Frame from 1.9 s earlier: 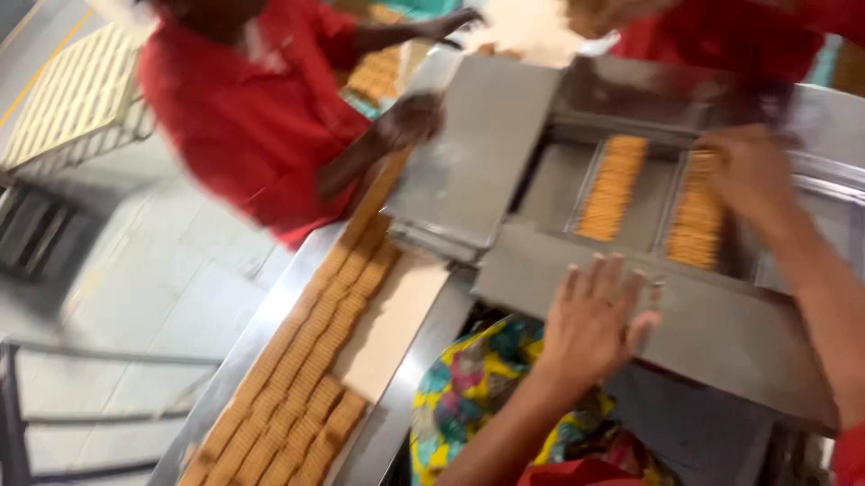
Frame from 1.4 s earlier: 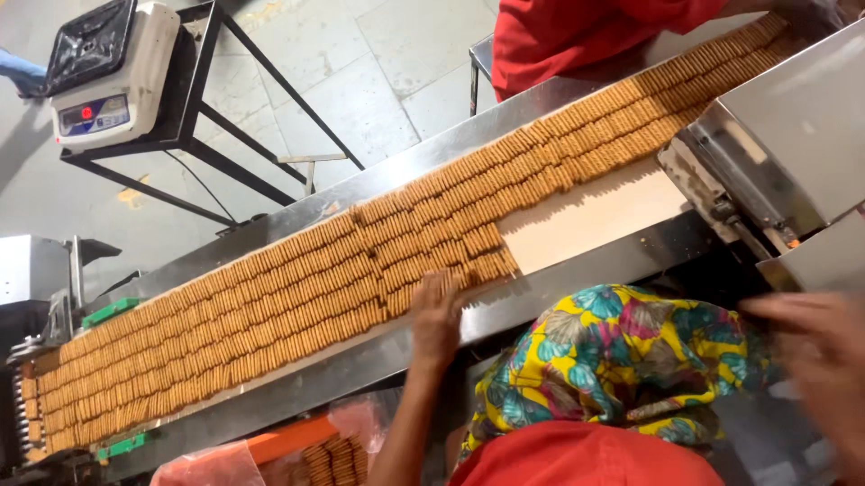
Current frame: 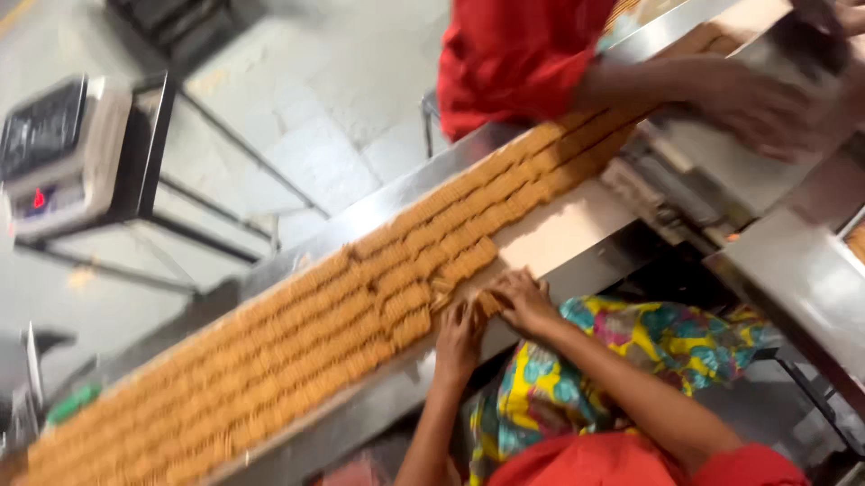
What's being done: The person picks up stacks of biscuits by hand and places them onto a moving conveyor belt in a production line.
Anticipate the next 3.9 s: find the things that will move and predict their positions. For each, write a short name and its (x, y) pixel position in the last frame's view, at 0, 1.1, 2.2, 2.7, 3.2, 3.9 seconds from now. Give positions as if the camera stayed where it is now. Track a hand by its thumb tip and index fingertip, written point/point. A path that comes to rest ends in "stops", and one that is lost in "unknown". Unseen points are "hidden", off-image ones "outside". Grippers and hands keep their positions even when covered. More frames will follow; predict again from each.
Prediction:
stack of golden biscuits: (489, 302) outside hidden hidden hidden hidden
stack of golden biscuits: (466, 263) (466, 263) (489, 256) (501, 273) (554, 238) outside
left hand: (481, 325)/(472, 299) (831, 317)/(837, 268) (481, 298)/(447, 261) (467, 308)/(467, 272) (547, 267)/(531, 235) (820, 299)/(824, 247)
right hand: (500, 315)/(484, 287) outside (527, 232)/(527, 215) (530, 268)/(509, 235) (580, 249)/(561, 213) outside

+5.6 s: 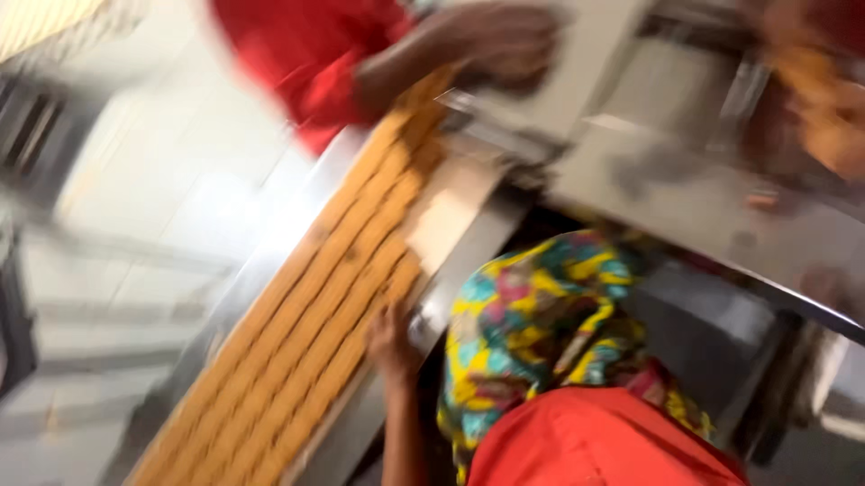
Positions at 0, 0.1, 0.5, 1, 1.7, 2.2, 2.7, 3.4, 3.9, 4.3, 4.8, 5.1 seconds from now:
stack of golden biscuits: (400, 281) (399, 287) (382, 314) (410, 299) (622, 103) (692, 131) hidden hidden hidden hidden hidden hidden
stack of golden biscuits: hidden hidden (380, 266) (380, 266) (380, 266) (380, 266) (386, 260) (430, 239) (621, 103) (608, 104) hidden hidden
stack of golden biscuits: hidden hidden hidden hidden hidden hidden hidden hidden (386, 351) (386, 351) (400, 294) (397, 308)
left hand: (404, 317)/(390, 296) (402, 322)/(388, 305) (383, 354)/(354, 333) (409, 330)/(390, 298) (604, 156)/(588, 108) (615, 243)/(609, 198) (377, 307)/(360, 283) (434, 263)/(409, 237) (609, 159)/(595, 109) (637, 167)/(614, 126) (434, 323)/(414, 296) (397, 352)/(374, 330)

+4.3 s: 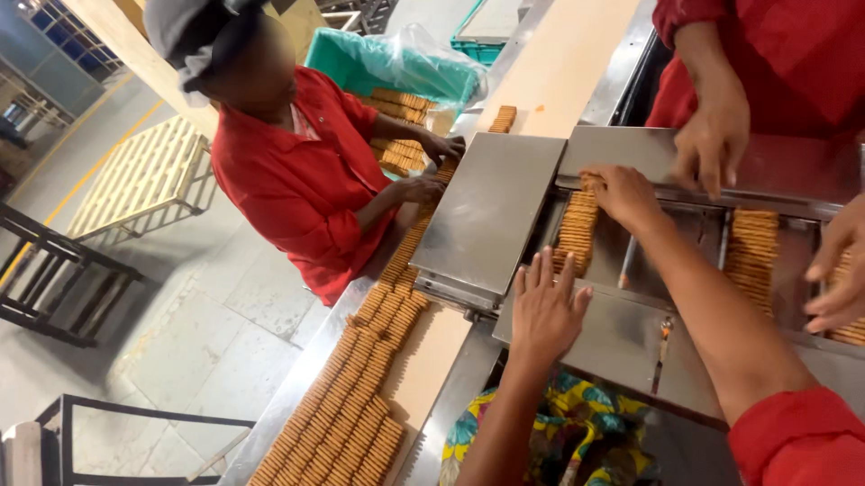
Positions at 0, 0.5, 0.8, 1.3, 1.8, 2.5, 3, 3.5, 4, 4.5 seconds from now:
stack of golden biscuits: (378, 451) (385, 392) (389, 405) (427, 381) (606, 222) (679, 267) hidden hidden hidden hidden
stack of golden biscuits: hidden hidden (393, 376) (393, 376) (393, 376) (408, 346) (437, 358) (435, 331) (661, 210) (710, 269)
left hand: (587, 289)/(567, 253) (422, 423)/(404, 395) (392, 450)/(372, 425) (431, 408)/(413, 384) (597, 269)/(570, 226) (448, 383)/(435, 352) (408, 402)/(398, 372) (447, 362)/(416, 342) (674, 274)/(634, 224) (535, 409)/(523, 371)
right hand: (597, 182)/(587, 170) (476, 336)/(467, 331) (435, 382)/(425, 367) (459, 380)/(435, 358) (625, 227)/(602, 189) (561, 271)/(544, 254) (465, 345)/(439, 324) (469, 333)/(438, 314) (677, 195)/(660, 145) (650, 199)/(631, 174)

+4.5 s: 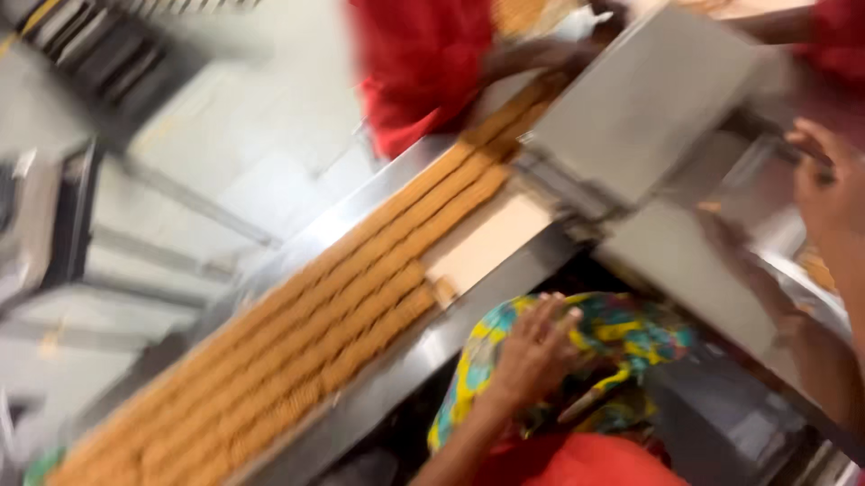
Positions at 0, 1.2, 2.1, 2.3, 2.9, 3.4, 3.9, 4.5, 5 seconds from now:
stack of golden biscuits: (409, 308) (448, 307) (783, 189) outside hidden hidden hidden hidden hidden
stack of golden biscuits: hidden (431, 266) (431, 266) (431, 266) (462, 262) (496, 258) (797, 170) outside outside
small bunch of biscuits: hidden hidden hidden hidden hidden hidden hidden (770, 239) outside
left hand: (569, 350)/(572, 313) (438, 333)/(426, 304) (694, 300)/(706, 258) (565, 310)/(574, 275) (430, 298)/(430, 269) (497, 275)/(476, 246) (780, 238)/(779, 183) (767, 288)/(780, 255) (721, 310)/(738, 270)
right hand: (785, 172)/(778, 136) (472, 298)/(453, 282) (837, 108)/(832, 96) (772, 139)/(750, 127) (492, 261)/(479, 236) (517, 256)/(494, 234) (807, 176)/(795, 122) (792, 233)/(780, 212) outside

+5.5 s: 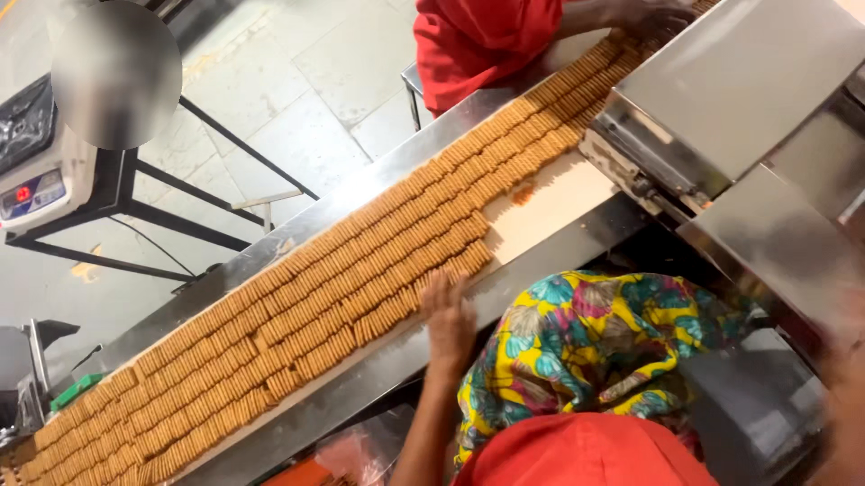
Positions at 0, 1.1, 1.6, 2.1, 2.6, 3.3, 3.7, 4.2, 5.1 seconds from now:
stack of golden biscuits: (462, 265) (727, 186) outside hidden hidden hidden hidden hidden hidden
stack of golden biscuits: hidden (483, 229) (483, 229) (496, 215) (518, 238) outside outside hidden hidden
stack of golden biscuits: hidden hidden hidden hidden (426, 299) (426, 299) (426, 299) (469, 274) (527, 257)
left hand: (474, 305)/(466, 273) (643, 237)/(634, 189) (838, 289)/(829, 230) (465, 265)/(456, 231) (508, 262)/(503, 228) (782, 204)/(786, 137) (810, 259)/(813, 209) (459, 323)/(446, 289) (524, 279)/(507, 248)
right hand: (727, 312)/(728, 283) (712, 212)/(701, 168) outside (577, 259)/(556, 220) (548, 246)/(530, 217) (821, 178)/(807, 126) outside (609, 269)/(590, 245) (564, 251)/(536, 227)

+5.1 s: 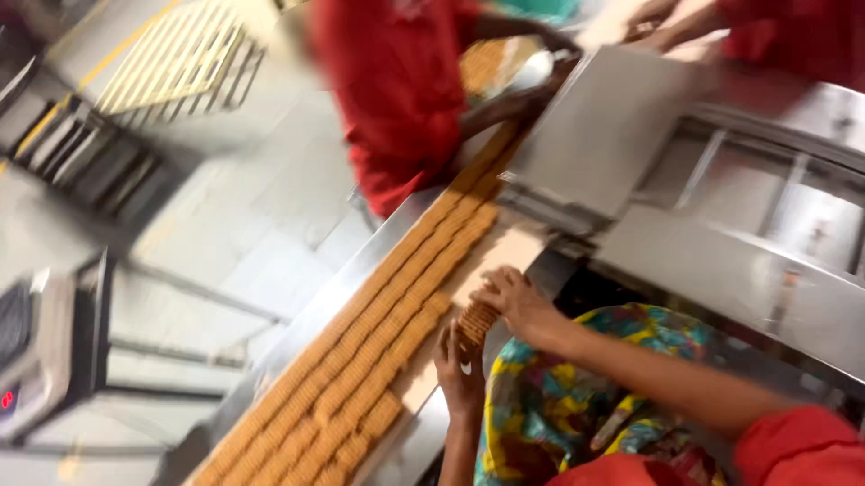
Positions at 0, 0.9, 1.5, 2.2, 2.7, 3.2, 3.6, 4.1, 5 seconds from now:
stack of golden biscuits: (477, 321) (822, 228) hidden hidden hidden hidden hidden hidden hidden
stack of golden biscuits: (420, 327) (420, 327) (451, 315) (512, 258) (818, 183) hidden hidden hidden hidden
stack of golden biscuits: hidden hidden hidden hidden (442, 353) (442, 353) (423, 362) (414, 364) (515, 290)
left hand: (480, 343)/(458, 317) (572, 331)/(569, 294) (434, 353)/(429, 329) (511, 291)/(488, 263) (797, 250)/(777, 205) (548, 359)/(547, 326) (416, 397)/(394, 381) (426, 393)/(395, 373) (511, 321)/(487, 290)
right hand: (509, 309)/(480, 292) (695, 222)/(673, 213) (486, 312)/(472, 286) (553, 257)/(522, 236) (814, 174)/(805, 125) unknown

